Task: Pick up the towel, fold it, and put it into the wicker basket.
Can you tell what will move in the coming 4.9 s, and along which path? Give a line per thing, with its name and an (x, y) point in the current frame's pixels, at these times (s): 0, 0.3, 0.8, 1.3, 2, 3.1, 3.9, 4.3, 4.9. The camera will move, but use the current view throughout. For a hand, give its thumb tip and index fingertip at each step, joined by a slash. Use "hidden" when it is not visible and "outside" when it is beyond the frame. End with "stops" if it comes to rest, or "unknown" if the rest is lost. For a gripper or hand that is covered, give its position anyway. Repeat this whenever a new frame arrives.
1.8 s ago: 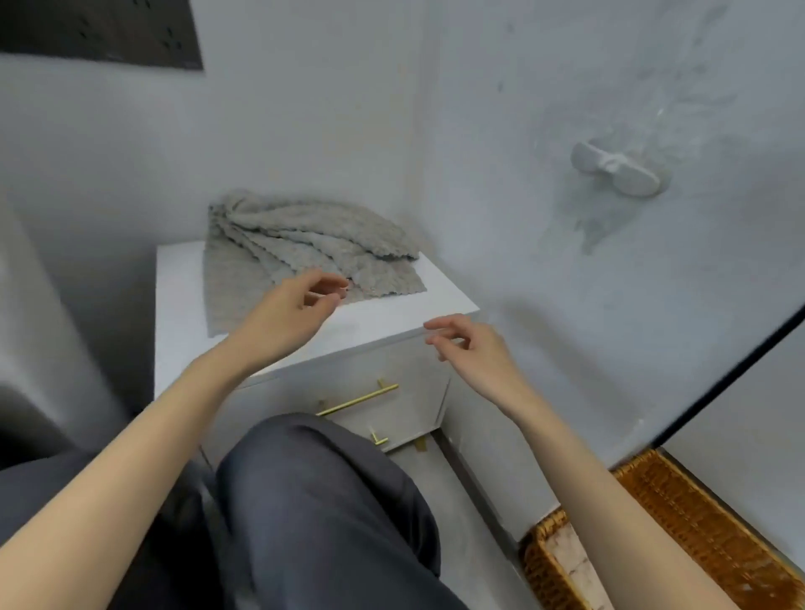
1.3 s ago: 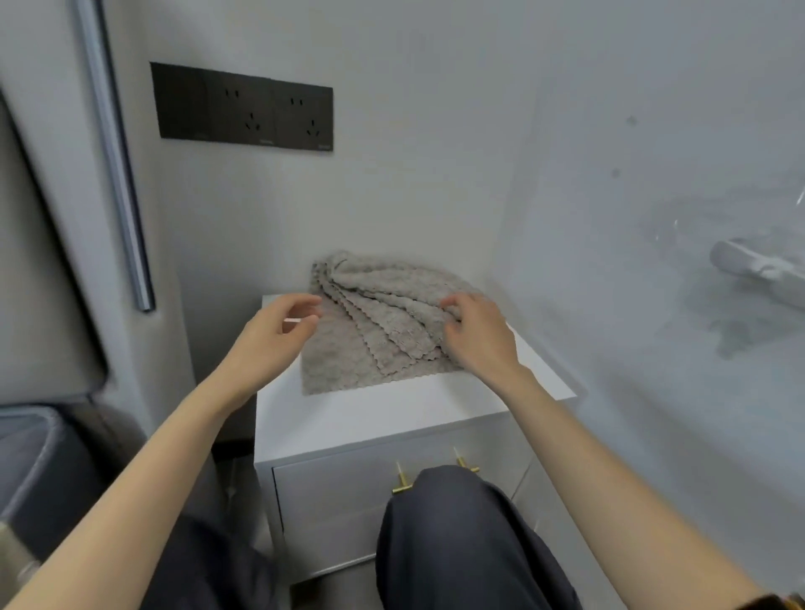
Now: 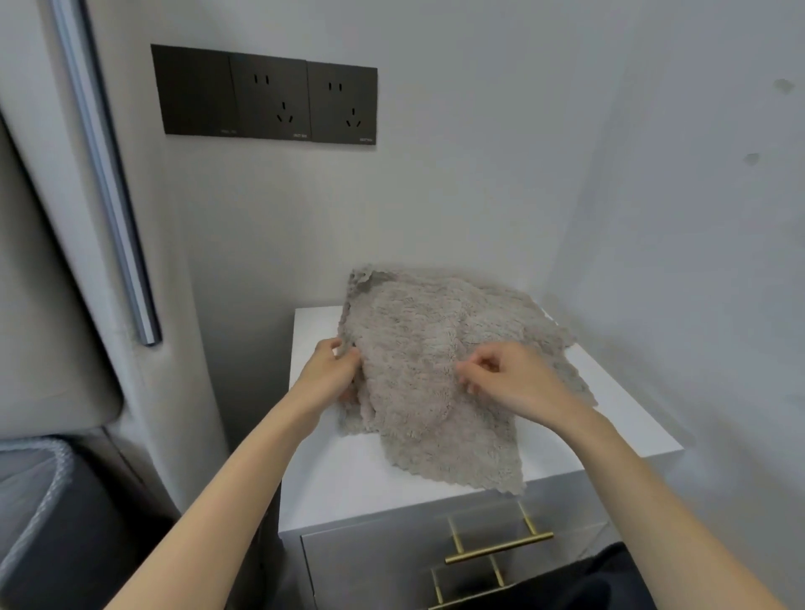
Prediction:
grey textured towel: (434, 377) (440, 379) (452, 368) (425, 339) (423, 386) (422, 379) (427, 384) (428, 377) (418, 411)
left hand: (356, 347)/(357, 345) (358, 333)/(364, 343) (370, 332)/(371, 348) (311, 285)/(317, 291) (317, 352)/(325, 360) (321, 342)/(310, 355) (339, 355)/(326, 375) (332, 361)/(324, 372) (322, 396)/(302, 404)
right hand: (454, 362)/(461, 385) (503, 361)/(532, 374) (529, 335)/(529, 342) (552, 299)/(548, 300) (506, 351)/(498, 351) (520, 339)/(532, 351) (513, 341)/(532, 368) (521, 323)/(528, 322) (511, 385)/(528, 389)

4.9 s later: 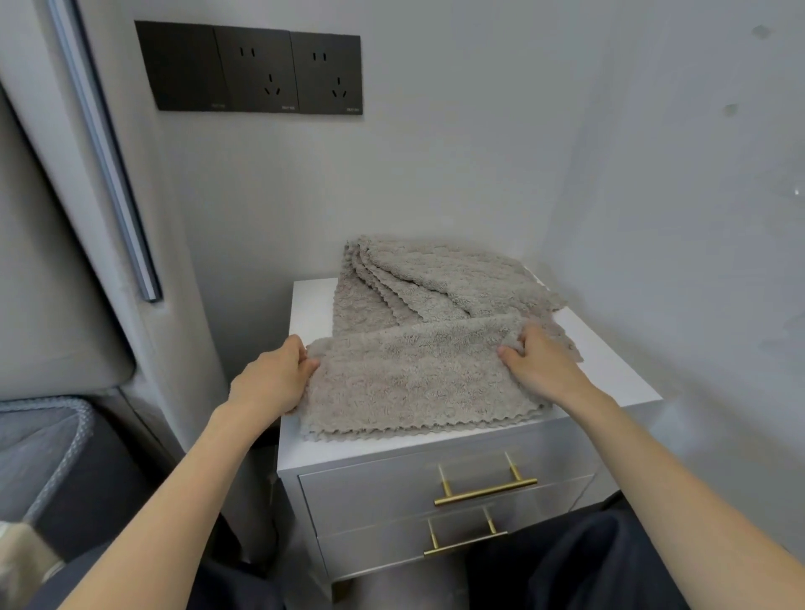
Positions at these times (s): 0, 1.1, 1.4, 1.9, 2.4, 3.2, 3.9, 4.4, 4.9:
grey textured towel: (415, 377) (421, 378) (433, 379) (424, 378) (372, 353) (354, 370) (350, 360) stops
left hand: (317, 355)/(299, 364) (361, 366)/(336, 334) (376, 336)/(357, 308) (377, 347)/(347, 354) (348, 355)/(350, 368) (340, 382)/(315, 366) (328, 466)/(333, 427) (326, 434)/(324, 422) (316, 393)/(295, 426)
right hand: (497, 343)/(514, 347) (475, 371)/(476, 332) (507, 349)/(529, 361) (506, 359)/(525, 356) (420, 263)/(410, 248) (350, 310)/(334, 304) (400, 461)/(377, 419) (418, 425)/(385, 414) (404, 384)/(410, 395)

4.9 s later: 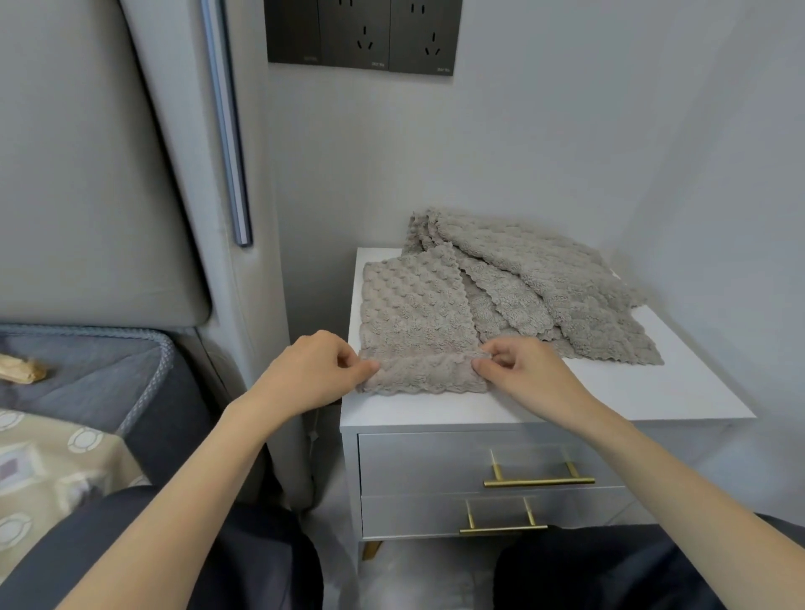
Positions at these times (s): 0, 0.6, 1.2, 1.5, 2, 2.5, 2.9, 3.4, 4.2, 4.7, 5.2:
grey textured towel: (419, 325) (418, 320) (418, 324) (418, 322) (418, 335) (417, 334) (420, 332) (420, 333) (419, 352) (414, 347) (416, 344)
left hand: (381, 357)/(357, 387) (377, 364)/(350, 383) (381, 361)/(368, 352) (399, 388)/(404, 358) (384, 371)/(374, 377) (376, 364)/(372, 362) (377, 364)/(374, 362) (379, 362)/(399, 357) (388, 366)/(390, 365) (380, 357)/(379, 356) (382, 355)/(379, 359)
right hand: (469, 360)/(475, 372) (429, 400)/(400, 370) (451, 392)/(437, 358) (466, 385)/(440, 359) (472, 364)/(465, 366) (468, 359)/(455, 348) (416, 401)/(403, 372) (465, 395)/(456, 366) (469, 360)/(455, 360) (471, 355)/(452, 336) (440, 403)/(419, 366)

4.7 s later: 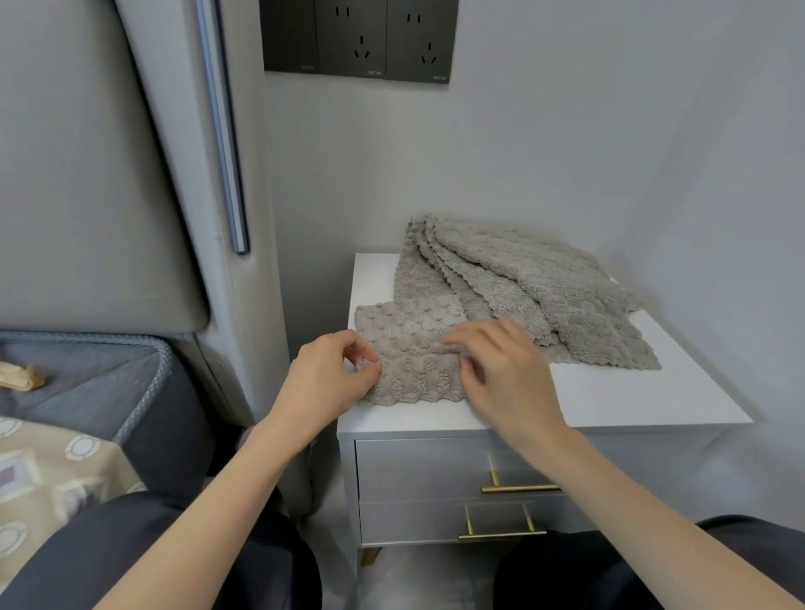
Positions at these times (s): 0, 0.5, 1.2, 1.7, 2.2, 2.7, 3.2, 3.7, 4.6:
grey textured towel: (411, 353) (413, 350) (415, 350) (418, 366) (417, 368) (418, 362) (419, 367) (418, 372) (414, 378)
left hand: (377, 363)/(376, 362) (379, 361)/(376, 365) (380, 388)/(391, 354) (379, 368)/(364, 381) (375, 382)/(407, 360) (395, 389)/(407, 354) (370, 375)/(388, 356) (370, 355)/(349, 375) (391, 372)/(372, 377)
right hand: (468, 361)/(449, 342) (437, 409)/(416, 372) (471, 381)/(442, 351) (463, 358)/(467, 353) (444, 372)/(425, 349) (464, 402)/(446, 364) (468, 370)/(451, 348) (456, 349)/(448, 352) (460, 365)/(474, 373)

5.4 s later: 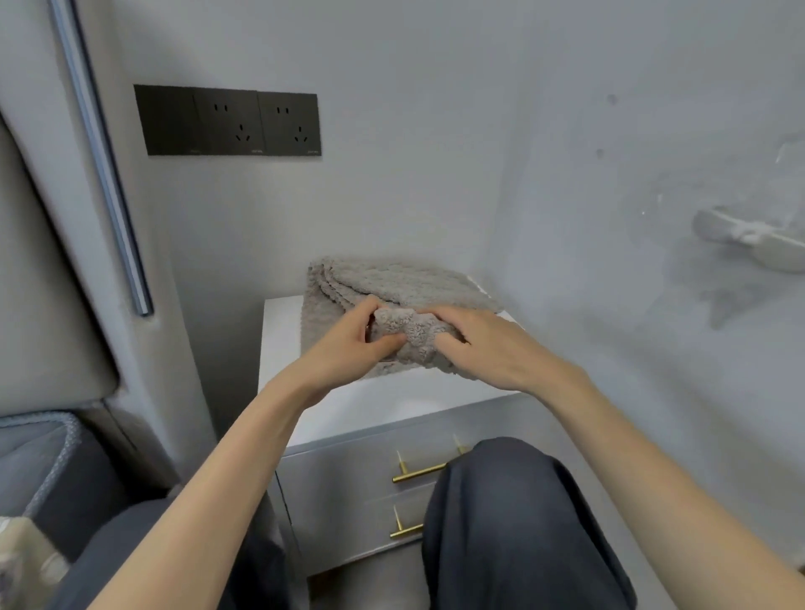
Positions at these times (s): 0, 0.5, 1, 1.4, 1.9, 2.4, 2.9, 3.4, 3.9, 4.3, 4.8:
grey textured towel: (415, 337) (626, 443) outside outside outside outside outside outside stops
left hand: (405, 334)/(401, 324) (599, 399)/(586, 398) (781, 585)/(765, 577) outside outside outside outside outside outside outside (664, 533)/(677, 528)
right hand: (438, 332)/(406, 313) (614, 419)/(601, 423) outside/(732, 602) outside outside outside outside outside outside outside (692, 606)/(662, 580)

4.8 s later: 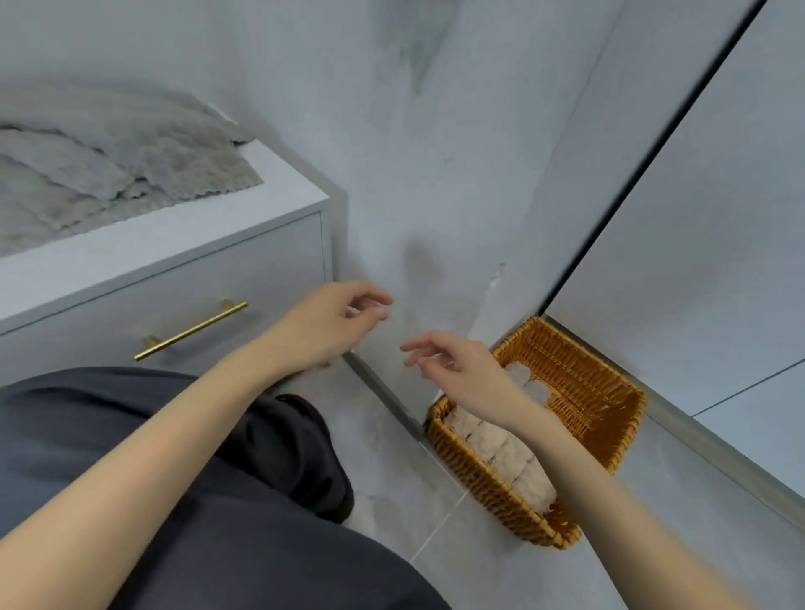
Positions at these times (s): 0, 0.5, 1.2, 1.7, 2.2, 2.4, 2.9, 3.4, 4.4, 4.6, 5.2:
grey textured towel: (126, 132) (126, 132) (137, 132) (76, 146) (125, 231) (126, 232) (131, 222) (109, 214) (128, 254) (125, 253) (121, 251)
left hand: (385, 307)/(398, 299) outside/(18, 106) outside outside outside outside outside outside outside outside outside
right hand: (420, 357)/(399, 347) (214, 184)/(185, 173) (104, 134)/(110, 125) outside (101, 161)/(147, 178) (93, 187)/(138, 183) (95, 100)/(123, 110) (118, 139)/(95, 103) (130, 138)/(151, 135) (146, 147)/(181, 168) (147, 167)/(169, 170)

